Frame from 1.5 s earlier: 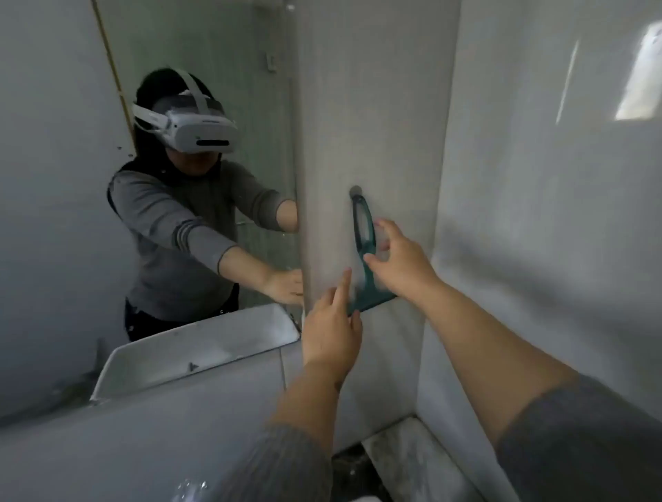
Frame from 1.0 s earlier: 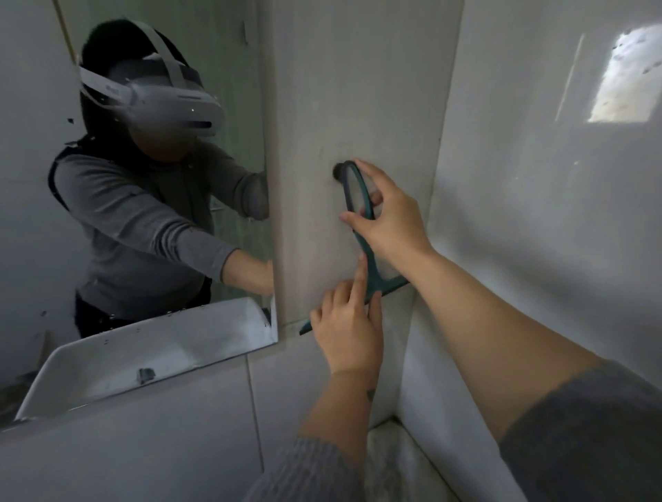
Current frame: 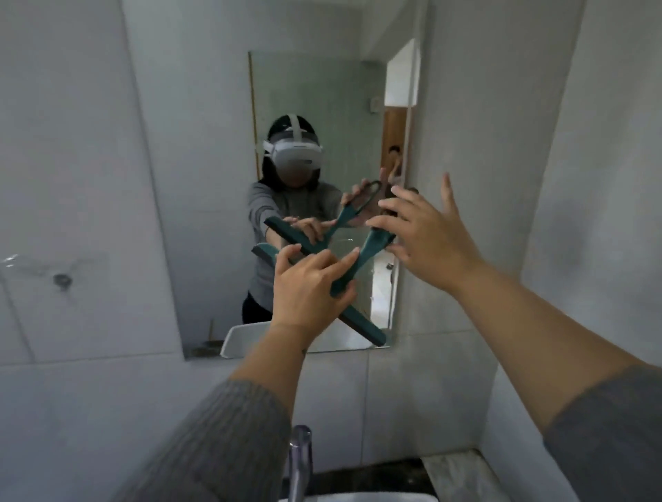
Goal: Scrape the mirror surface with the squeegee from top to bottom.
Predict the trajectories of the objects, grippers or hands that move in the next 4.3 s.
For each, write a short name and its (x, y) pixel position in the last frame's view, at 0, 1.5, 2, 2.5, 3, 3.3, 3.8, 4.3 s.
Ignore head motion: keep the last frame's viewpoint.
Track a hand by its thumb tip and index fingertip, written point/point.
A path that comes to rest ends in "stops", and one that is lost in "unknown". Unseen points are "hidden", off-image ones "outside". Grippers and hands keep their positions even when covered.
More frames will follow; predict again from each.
teal squeegee: (357, 261) outside (340, 30) (312, 96) (209, 112) (223, 139) (315, 155) (352, 183)
left hand: (351, 278)/(354, 252) (215, 202)/(168, 134) (216, 207)/(169, 137) (225, 208)/(171, 137) (214, 215)/(133, 159) (214, 212)/(149, 153) (230, 233)/(193, 173) (231, 233)/(193, 175)
right hand: (390, 252)/(374, 224) outside (361, 73)/(361, 60) (303, 121)/(316, 116) (218, 148)/(226, 136) (254, 163)/(255, 143) (335, 187)/(334, 173) (355, 213)/(356, 205)

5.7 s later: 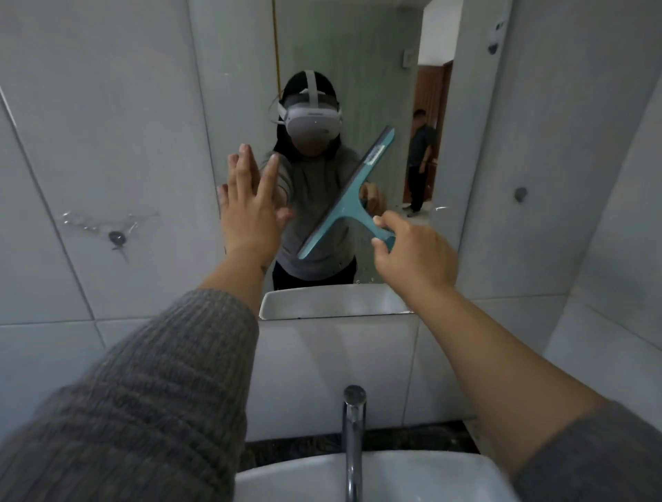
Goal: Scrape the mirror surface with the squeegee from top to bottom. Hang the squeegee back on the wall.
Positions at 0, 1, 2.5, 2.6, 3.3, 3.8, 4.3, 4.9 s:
teal squeegee: (354, 207) (389, 252) (423, 290) (425, 296) (387, 345) (444, 375) (524, 338) (541, 271)
left hand: (287, 210)/(272, 154) (288, 210)/(272, 157) (315, 284)/(304, 242) (315, 284)/(303, 243) (318, 290)/(307, 250) (406, 381)/(446, 358) (463, 352)/(524, 319) (518, 323)/(532, 271)
right hand: (375, 235)/(374, 217) (377, 273)/(383, 274) (435, 319)/(438, 312) (434, 326)/(436, 323) (392, 370)/(393, 367) (469, 396)/(480, 384) (539, 290)/(581, 290) (537, 208)/(560, 187)

